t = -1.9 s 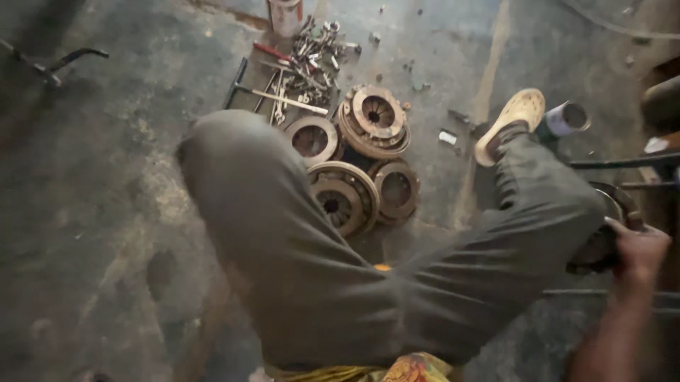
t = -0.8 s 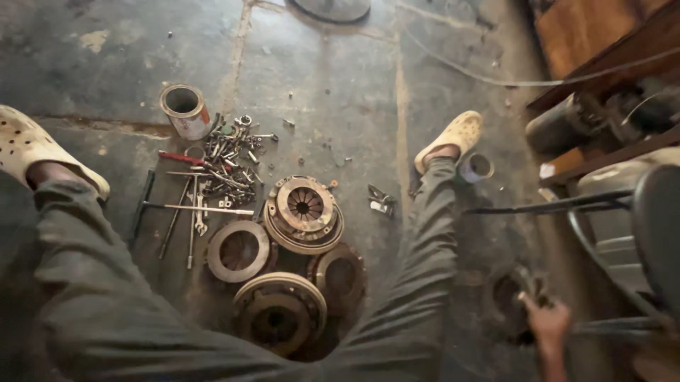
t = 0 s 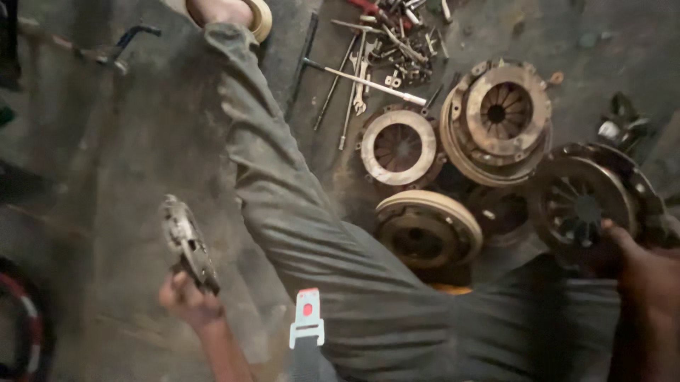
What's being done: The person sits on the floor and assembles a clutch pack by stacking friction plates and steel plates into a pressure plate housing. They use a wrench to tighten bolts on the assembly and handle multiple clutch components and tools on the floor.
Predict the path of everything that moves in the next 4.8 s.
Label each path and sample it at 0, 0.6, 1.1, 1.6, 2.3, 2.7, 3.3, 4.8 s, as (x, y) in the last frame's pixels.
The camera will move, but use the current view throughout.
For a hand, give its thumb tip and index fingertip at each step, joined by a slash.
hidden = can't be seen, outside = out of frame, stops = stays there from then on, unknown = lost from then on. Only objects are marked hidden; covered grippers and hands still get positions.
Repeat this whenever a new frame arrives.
clutch pressure plate with blue mark: (591, 208) (557, 204) (558, 210) (546, 228) (420, 210) (384, 202) (377, 160) (367, 149)
dark clutch pressure plate: (189, 246) (341, 84) (309, 126) (306, 116) stops
left hand: (179, 272)/(183, 272) (326, 89)/(320, 111) (340, 137)/(320, 140) (414, 154)/(400, 148) (401, 190)/(405, 174) (377, 168)/(378, 160) (383, 131)/(377, 114) (403, 125)/(386, 102)
right hand: (608, 223)/(632, 225) (565, 228)/(586, 224) (579, 229)/(591, 221) (597, 249)/(584, 225) (450, 252)/(436, 243) (422, 218)/(409, 216) (408, 184)/(386, 182) (364, 186)/(336, 178)

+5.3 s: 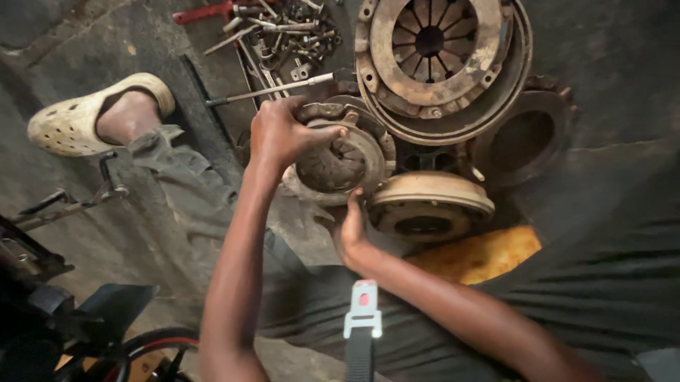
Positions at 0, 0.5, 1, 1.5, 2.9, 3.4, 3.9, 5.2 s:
clutch pressure plate with blue mark: (335, 157) (335, 154) (328, 133) (344, 115) (333, 162) (347, 202) (333, 199) (301, 169)
left hand: (340, 133)/(317, 108) (332, 127)/(305, 92) (318, 114)/(278, 71) (305, 99)/(275, 91) (282, 183)/(250, 157) (319, 183)/(314, 147) (341, 151)/(323, 125) (328, 149)/(312, 110)
right hand: (360, 192)/(340, 186) (352, 192)/(331, 191) (349, 255)/(343, 237) (375, 158)/(389, 132) (358, 183)/(363, 134) (385, 218)/(376, 212) (363, 228)/(352, 227) (310, 204)/(297, 201)

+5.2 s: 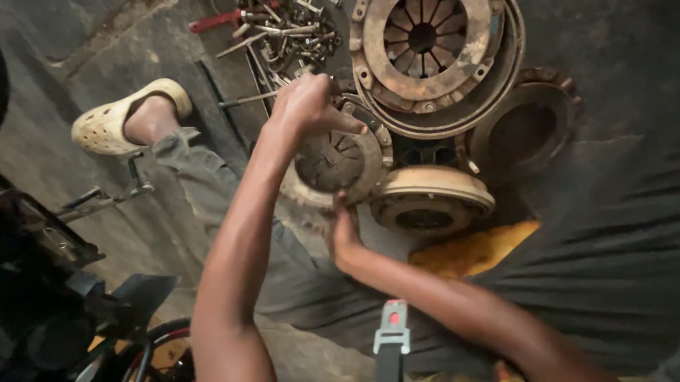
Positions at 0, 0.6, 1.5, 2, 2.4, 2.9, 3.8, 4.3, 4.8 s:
clutch pressure plate with blue mark: (333, 156) (343, 152) (357, 139) (368, 130) stops
dark clutch pressure plate: (290, 158) (290, 158) (290, 158) (290, 158) (302, 148) (308, 147) (331, 241) (647, 186) outside
left hand: (361, 134)/(345, 94) (370, 126)/(343, 86) (378, 123)/(347, 82) (323, 120)/(281, 102) (310, 155)/(280, 175) (303, 164)/(294, 170) (325, 271)/(291, 270) (582, 228)/(527, 204) (602, 177)/(585, 165)
right hand: (341, 191)/(329, 188) (344, 181)/(343, 175) (338, 242)/(334, 246) (497, 178)/(475, 165) (627, 45)/(620, 32) (601, 37)/(590, 27) (592, 75)/(556, 73) outside outside

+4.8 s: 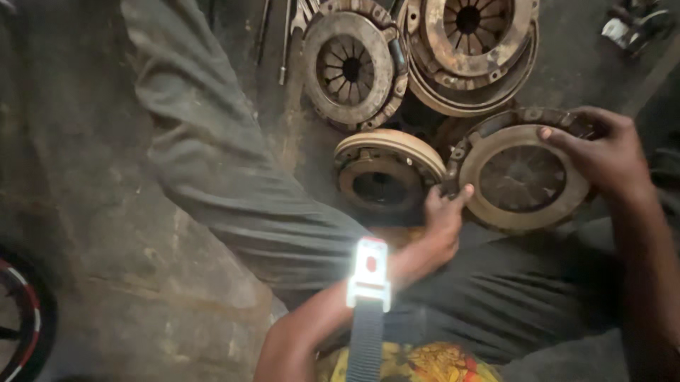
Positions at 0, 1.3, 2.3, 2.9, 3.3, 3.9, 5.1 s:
clutch pressure plate with blue mark: (353, 67) (353, 67) (353, 67) (353, 66) (359, 50) (365, 38) (353, 55)
dark clutch pressure plate: (521, 172) (505, 143) (507, 139) (511, 135) stops
left hand: (470, 189)/(460, 182) (485, 187)/(475, 177) (350, 58)/(356, 67) (330, 37)/(311, 20) (374, 19)/outside (400, 13)/outside (359, 16)/outside
right hand: (545, 137)/(564, 128) (529, 107)/(543, 106) (555, 71)/(547, 96) (547, 71)/(553, 73) (518, 48)/(516, 34) (513, 57)/(520, 45) (438, 61)/(449, 30)

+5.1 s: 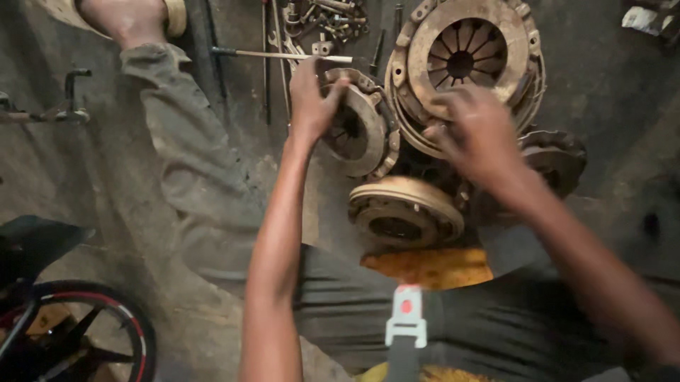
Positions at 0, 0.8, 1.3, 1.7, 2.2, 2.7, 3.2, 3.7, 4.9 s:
clutch pressure plate with blue mark: (352, 125) (356, 136) (360, 129) (361, 121) (364, 125) (360, 129) (361, 129) (364, 133) (356, 116)
dark clutch pressure plate: (537, 175) (537, 175) (537, 175) (537, 175) (535, 174) (532, 182) (532, 174) (550, 135) (549, 151)
left hand: (352, 86)/(326, 61) (321, 136)/(297, 117) (329, 124)/(307, 108) (400, 143)/(343, 79) (397, 129)/(371, 80) (392, 131)/(368, 84) (390, 130)/(361, 87) (387, 126)/(352, 91) (317, 104)/(306, 101)
right hand: (437, 131)/(444, 99) (412, 119)/(394, 87) (401, 124)/(396, 80) (580, 126)/(612, 102) (606, 119)/(590, 124) (600, 119)/(579, 133) (599, 104)/(586, 130) (604, 55)/(604, 74) (609, 91)/(621, 94)

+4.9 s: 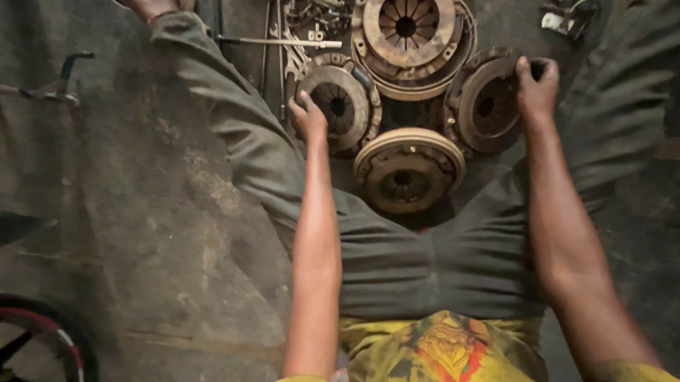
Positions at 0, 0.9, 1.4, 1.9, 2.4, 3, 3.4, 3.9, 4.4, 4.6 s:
clutch pressure plate with blue mark: (336, 104) (337, 102) (338, 101) (337, 102) (337, 96) (339, 88) (336, 97) (343, 97) (361, 95) (359, 86)
dark clutch pressure plate: (492, 103) (488, 101) (489, 101) (487, 102) (488, 95) (485, 88) (471, 73) stops
left hand: (303, 92)/(292, 96) (306, 91)/(294, 95) (305, 88)/(292, 93) (324, 85)/(291, 94) (321, 82)/(291, 92) (315, 78)/(289, 87) (297, 49)/(283, 57) (304, 56)/(298, 63) (315, 61)/(313, 68) (309, 72)/(313, 82)
right hand: (522, 56)/(531, 60) (521, 58)/(534, 61) (522, 59)/(529, 64) (521, 57)/(529, 61) (523, 52)/(531, 57) (530, 24)/(540, 39) outside outside (486, 82)/(489, 67) (473, 107)/(477, 91)

